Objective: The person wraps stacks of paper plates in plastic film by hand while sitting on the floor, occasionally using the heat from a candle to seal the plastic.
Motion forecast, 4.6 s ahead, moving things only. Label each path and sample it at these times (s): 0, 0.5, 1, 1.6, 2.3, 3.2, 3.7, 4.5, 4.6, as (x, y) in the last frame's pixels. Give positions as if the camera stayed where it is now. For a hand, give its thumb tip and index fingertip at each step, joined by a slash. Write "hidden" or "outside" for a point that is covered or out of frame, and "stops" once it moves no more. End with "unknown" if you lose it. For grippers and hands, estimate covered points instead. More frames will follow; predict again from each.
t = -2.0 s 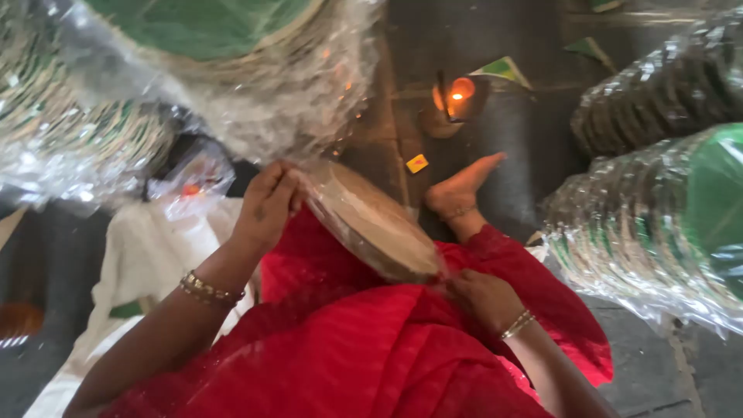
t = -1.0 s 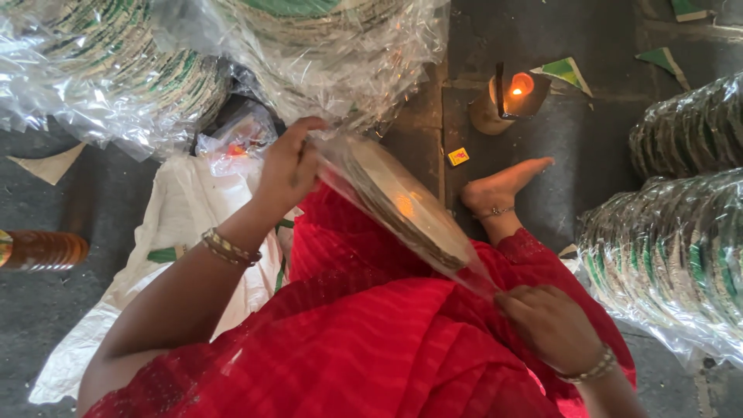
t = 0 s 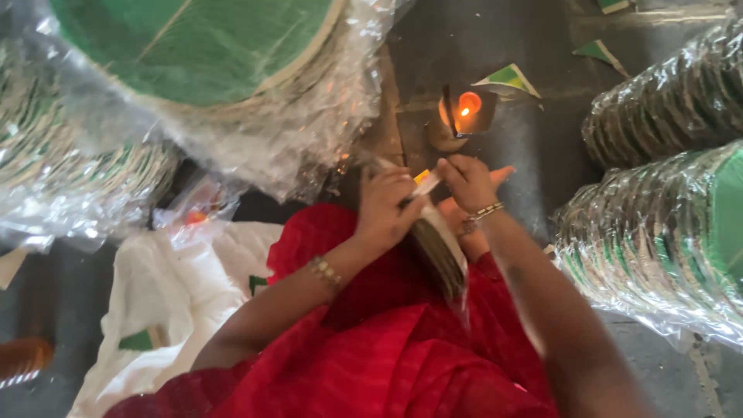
plastic-wrapped pack of green paper plates: (427, 232) (431, 197) (426, 217) (388, 198) (407, 221) (419, 230) (405, 196) (407, 224) (409, 215)
left hand: (423, 202)/(416, 192) (449, 118)/(441, 120) (437, 143)/(427, 142) (349, 138)/(344, 139) (423, 242)/(406, 191) (440, 244)/(445, 228) (441, 129)/(433, 128) (415, 208)/(403, 206) (426, 214)/(426, 186)
right hand: (440, 164)/(441, 175) (487, 201)/(473, 196) (497, 183)/(485, 171) (420, 246)/(431, 212) (438, 225)/(411, 225) (457, 211)/(440, 214) (463, 219)/(430, 218) (404, 257)/(415, 207) (422, 277)/(431, 233)

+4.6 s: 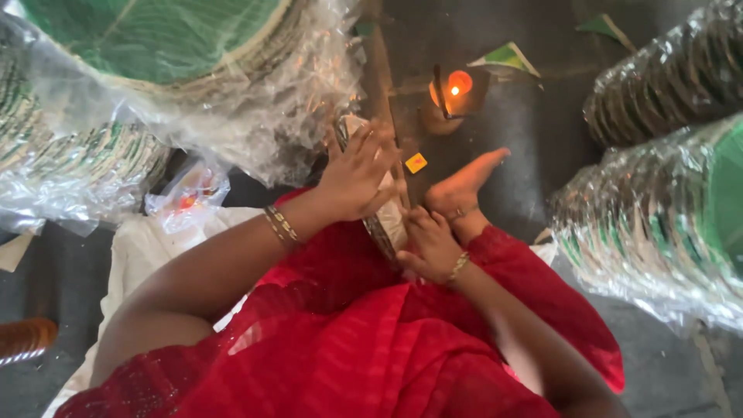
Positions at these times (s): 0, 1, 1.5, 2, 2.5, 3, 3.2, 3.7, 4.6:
plastic-wrapped pack of green paper plates: (374, 195) outside outside (667, 167) stops
plastic-wrapped pack of green paper plates: (157, 29) (157, 29) (273, 32) (435, 35) (340, 218) (328, 226) (311, 212) (368, 183) (346, 217)
left hand: (394, 194)/(393, 165) outside unknown
right hand: (399, 258)/(406, 213) (678, 229)/(706, 208) (679, 226)/(708, 199) (442, 192)/(492, 142) (480, 275)/(478, 263) (333, 207)/(344, 194) (322, 245)/(322, 240) (422, 152)/(410, 160) (339, 204)/(337, 170)

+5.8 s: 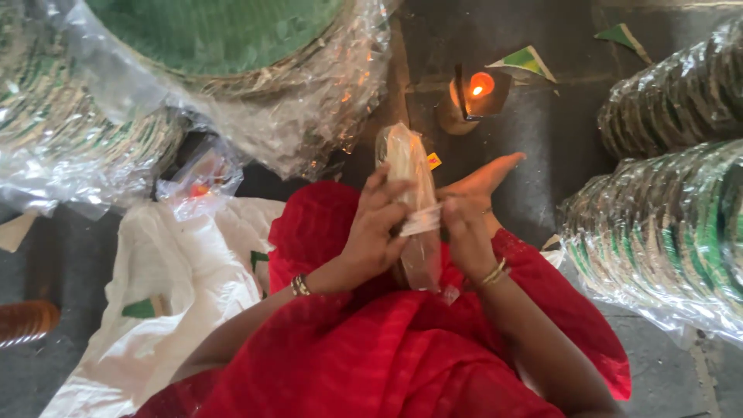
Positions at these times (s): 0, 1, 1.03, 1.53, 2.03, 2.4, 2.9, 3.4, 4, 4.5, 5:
plastic-wrapped pack of green paper plates: (412, 209) (421, 163) (419, 168) (389, 196) (518, 159) outside outside outside outside stops
plastic-wrapped pack of green paper plates: (221, 26) (221, 26) (221, 26) (221, 26) (221, 26) (221, 26) (215, 12) outside (465, 173) (396, 226) (375, 220)
left hand: (410, 230)/(412, 214) (441, 107)/(437, 103) (438, 113)/(434, 107) (413, 187)/(406, 173) (469, 124)/(470, 93) (654, 161)/(706, 49) unknown
right hand: (446, 206)/(430, 200) (481, 204)/(460, 201) (481, 203)/(459, 202) (415, 224)/(409, 190) (465, 250)/(487, 215) outside (728, 302)/outside (739, 273)/outside (541, 215)/(574, 205) (462, 282)/(454, 266) (498, 307)/(484, 285)

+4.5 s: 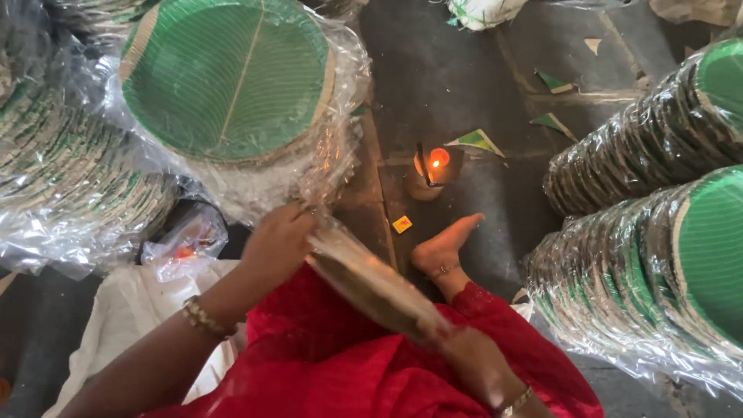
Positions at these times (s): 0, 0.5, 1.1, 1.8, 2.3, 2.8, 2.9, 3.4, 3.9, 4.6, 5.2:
plastic-wrapped pack of green paper plates: (374, 284) (355, 279) (382, 255) (407, 249) (401, 242) (378, 272) (363, 267) (371, 244) (373, 265) (378, 219) (368, 253)
left hand: (306, 236)/(315, 220) (260, 226)/(269, 210) (398, 276)/(410, 256) (415, 200)/(403, 208) (410, 172)/(402, 177) (369, 232)/(364, 234) (349, 228)/(345, 227) (364, 250)/(337, 199) (377, 268)/(378, 253) (406, 163)/(398, 163) (378, 241)/(371, 235)
right hand: (438, 339)/(430, 322) (473, 362)/(459, 340) (393, 277)/(396, 250) (424, 225)/(422, 239) (459, 246)/(439, 241) (388, 239)/(373, 240) (390, 284)/(381, 254) (435, 233)/(406, 219) (405, 236)/(390, 240) (435, 261)/(421, 257) (379, 264)/(379, 244)

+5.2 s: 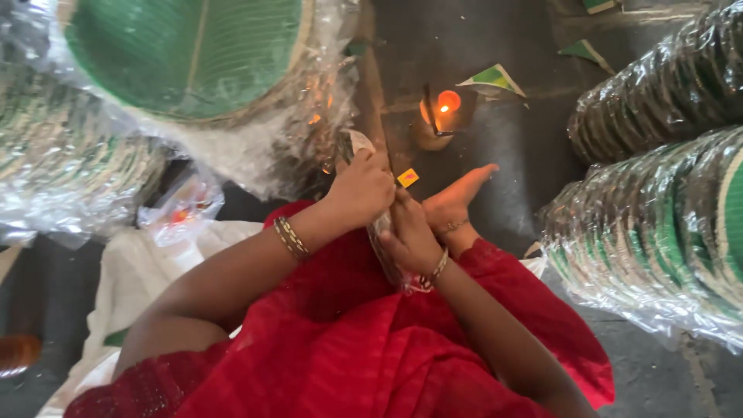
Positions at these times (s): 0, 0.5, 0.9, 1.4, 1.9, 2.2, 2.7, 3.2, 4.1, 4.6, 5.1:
plastic-wrapped pack of green paper plates: (377, 209) (400, 191) (529, 197) (505, 190) outside outside outside outside outside outside outside
left hand: (388, 196)/(381, 190) (384, 164)/(377, 157) (461, 211)/(479, 196) (438, 203)/(439, 182) (549, 221)/(571, 174) (540, 247)/(554, 226) (610, 247)/(610, 186) (684, 211)/(636, 175) (330, 216)/(325, 191) (298, 211)/(277, 203) (297, 211)/(280, 205)
right hand: (390, 221)/(389, 200) (410, 274)/(434, 233) (424, 259)/(454, 215) (421, 279)/(437, 237) (741, 256)/(742, 227) (659, 283)/(683, 253) outside outside (681, 203)/(731, 160) (534, 294)/(526, 262) (528, 298)/(531, 263)

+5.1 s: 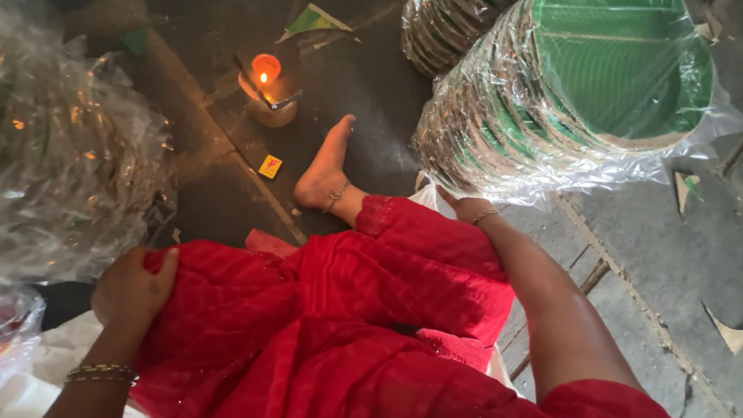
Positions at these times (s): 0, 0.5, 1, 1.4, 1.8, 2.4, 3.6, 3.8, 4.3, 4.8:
right hand: (446, 218)/(438, 185) (453, 212)/(446, 182) (453, 210)/(447, 176) (450, 216)/(454, 170) (449, 215)/(446, 175) (452, 206)/(461, 164) (457, 188)/(482, 150) (459, 187)/(486, 149) (464, 181)/(501, 147) (467, 168)/(516, 135)

